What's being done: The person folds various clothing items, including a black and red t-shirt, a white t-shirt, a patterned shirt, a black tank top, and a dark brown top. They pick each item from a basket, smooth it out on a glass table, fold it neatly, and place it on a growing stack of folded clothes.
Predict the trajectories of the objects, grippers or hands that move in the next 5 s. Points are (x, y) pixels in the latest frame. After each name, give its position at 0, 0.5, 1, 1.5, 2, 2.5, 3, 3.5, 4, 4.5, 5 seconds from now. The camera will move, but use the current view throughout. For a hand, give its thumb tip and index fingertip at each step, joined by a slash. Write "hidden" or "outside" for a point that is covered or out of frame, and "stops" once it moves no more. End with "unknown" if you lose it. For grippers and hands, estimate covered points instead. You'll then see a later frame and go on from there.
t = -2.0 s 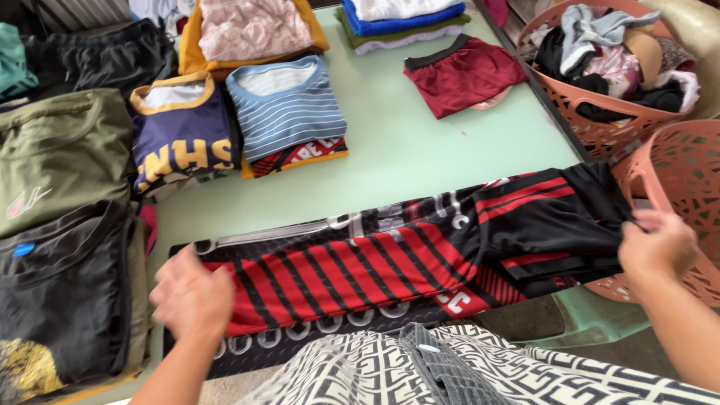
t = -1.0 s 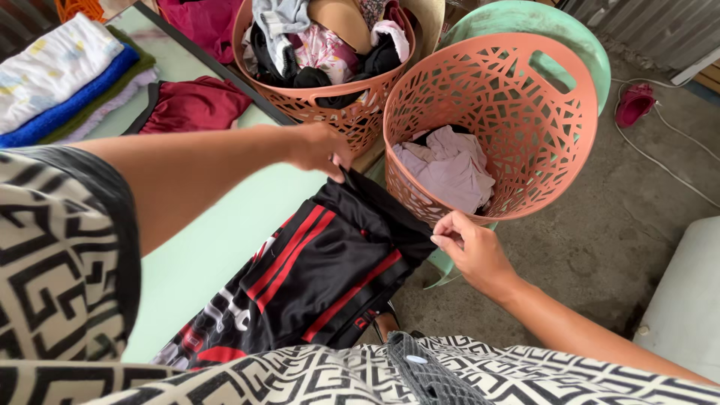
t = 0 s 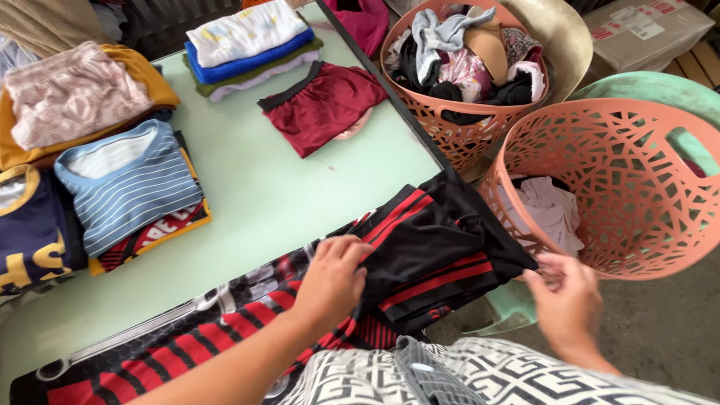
black and red printed jersey: (304, 304) (304, 304) (309, 313) (292, 326) (297, 305) (316, 301) (356, 269) (373, 269) (279, 311) (344, 277) (345, 284)
left hand: (363, 271)/(369, 248) (395, 343)/(387, 317) (372, 358)/(360, 353) (369, 354)/(358, 344) outside outside (295, 319)/(274, 297) (216, 328)/(204, 338) (95, 337)/(79, 344) (393, 272)/(379, 247) (272, 289)/(260, 304)
right hand: (527, 272)/(542, 258) (514, 263)/(520, 257) (529, 259)/(525, 255) (518, 257)/(523, 257) (313, 288)/(298, 266) (252, 361)/(236, 309) (297, 274)/(296, 279) (328, 288)/(339, 261) (367, 253)/(367, 244) (391, 229)/(379, 240) (393, 251)/(392, 241)

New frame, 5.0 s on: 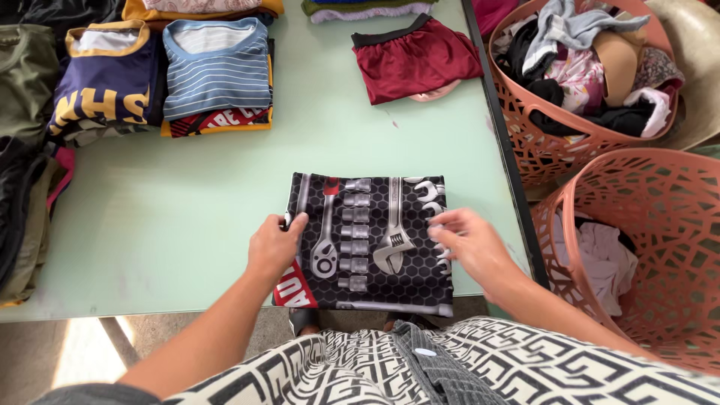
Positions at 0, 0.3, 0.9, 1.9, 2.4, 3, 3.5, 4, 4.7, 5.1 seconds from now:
black and red printed jersey: (369, 243) (378, 218) (321, 214) (345, 213) (336, 217) (379, 204) stops
stack of folded shirts topped by dark tee with yellow print: (22, 219) (22, 219) (22, 219) (22, 219) (22, 219) outside (2, 216) (39, 222) (74, 244) (162, 208)
left hand: (302, 215)/(287, 224) (385, 209)/(373, 194) (275, 278)/(281, 263) (279, 225)/(271, 207) (253, 231)/(252, 216) outside outside outside outside/(5, 228) (56, 172)/(126, 197)
right hand: (430, 230)/(433, 222) (418, 176)/(365, 201) (374, 213)/(383, 209) (382, 195)/(401, 192) (373, 187)/(395, 176) (143, 236)/(152, 229) (42, 251)/(67, 249) (98, 205)/(129, 229) (38, 230)/(77, 251) (214, 190)/(225, 188)

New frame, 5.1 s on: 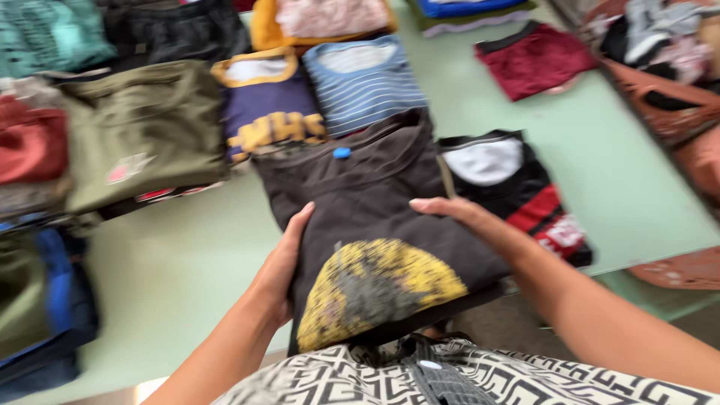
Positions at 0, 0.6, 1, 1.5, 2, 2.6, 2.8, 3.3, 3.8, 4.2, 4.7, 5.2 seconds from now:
stack of folded shirts topped by dark tee with yellow print: (371, 231) (520, 208) (512, 203) (508, 203) (322, 263) (150, 264) stops
white t-shirt: (719, 201) (719, 201) (719, 201) (719, 201) (719, 201) (719, 201) (719, 201) (719, 201) (662, 253) outside outside (688, 21)
left hand: (309, 206)/(342, 224) (466, 186)/(436, 204) (469, 198)/(442, 209) (447, 183)/(434, 213) (270, 238)/(265, 254) (135, 233)/(133, 207) (328, 182)/(343, 168) outside (624, 250)/(633, 254) outside outside outside
right hand: (428, 204)/(412, 205) (544, 190)/(535, 193) (526, 183)/(541, 189) (521, 165)/(504, 195) (358, 225)/(352, 245) (243, 254)/(261, 245) (357, 185)/(354, 191) outside outside outside outside outside/(712, 90)

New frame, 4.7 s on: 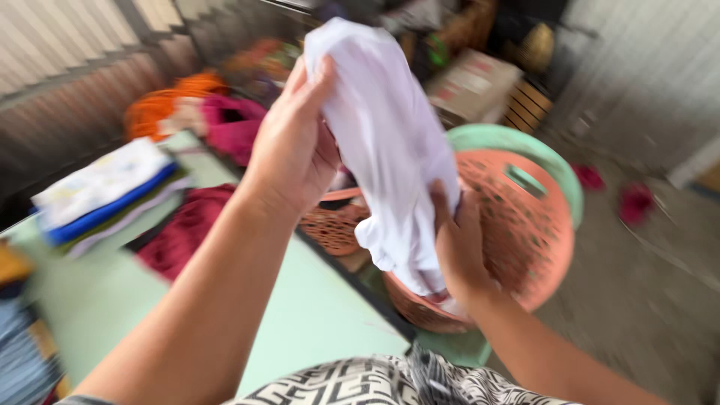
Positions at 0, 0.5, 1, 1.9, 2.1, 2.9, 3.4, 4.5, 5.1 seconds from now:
white t-shirt: (388, 158) (50, 292) outside outside outside outside outside outside outside
left hand: (328, 69)/(348, 50) outside outside/(201, 391) outside outside outside outside outside outside
right hand: (426, 193)/(439, 184) (253, 234)/(239, 249) (214, 347)/(215, 360) outside outside outside outside outside outside

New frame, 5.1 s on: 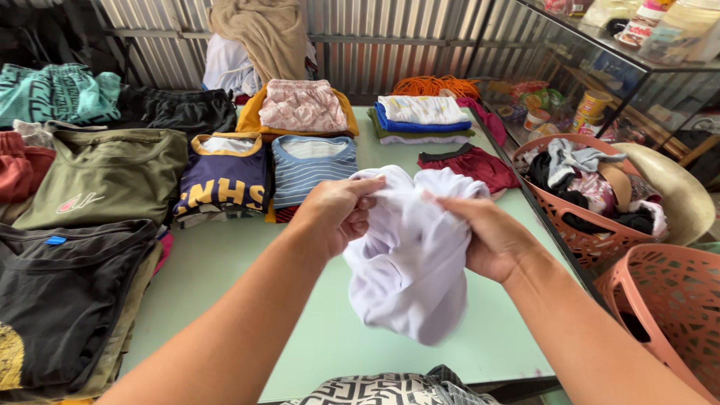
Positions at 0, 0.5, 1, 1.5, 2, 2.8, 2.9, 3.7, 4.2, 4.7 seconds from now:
white t-shirt: (407, 253) (440, 251) (434, 269) (385, 204) (402, 241) (418, 214) (421, 185) (445, 206) (476, 269) (549, 327)
left hand: (380, 179)/(373, 191) (426, 249)/(425, 239) (423, 200)/(415, 199) outside (401, 212)/(398, 210) (274, 112)/(275, 104) (274, 104)/(276, 87) (342, 88)/(370, 96) (602, 139)/(564, 139) (418, 220)/(424, 189)
right hand: (433, 198)/(417, 193) (479, 153)/(444, 146) (446, 229)/(430, 205) (490, 219)/(484, 221) (398, 179)/(381, 176) (565, 175)/(562, 170) (589, 138)/(582, 132) (547, 112)/(533, 108) (649, 120)/(640, 101) outside

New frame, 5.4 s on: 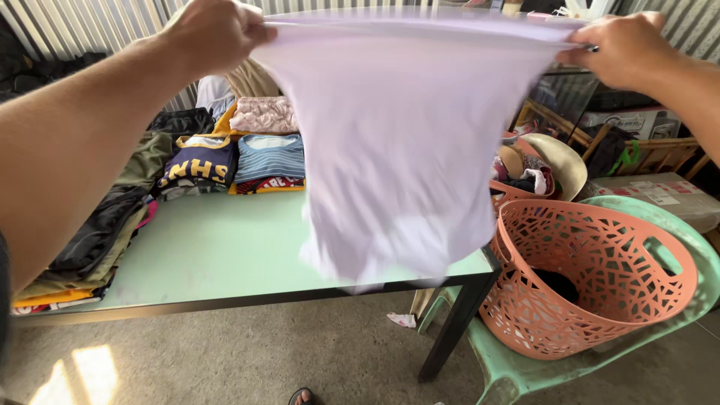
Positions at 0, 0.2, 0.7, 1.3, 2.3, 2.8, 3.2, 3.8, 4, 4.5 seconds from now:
white t-shirt: (399, 146) (397, 136) (407, 103) (388, 141) (346, 246) (337, 213) (337, 213) (334, 192) (338, 197) (333, 222)
left hand: (270, 69)/(287, 69) (267, 77)/(262, 67) (258, 5)/outside (289, 161)/(287, 174) (231, 315)/(220, 315) (232, 268)/(228, 263) (247, 241)/(242, 251) (235, 217)/(237, 226) (232, 213)/(233, 221) (233, 270)/(224, 285)
right hand: (560, 72)/(565, 59) (563, 48)/(561, 37) (570, 27)/(603, 13) (370, 48)/(366, 35) (455, 288)/(463, 296) (443, 210)/(437, 215) (419, 209)/(423, 213) (423, 175)/(420, 181) (431, 183)/(431, 184) (441, 248)/(450, 248)

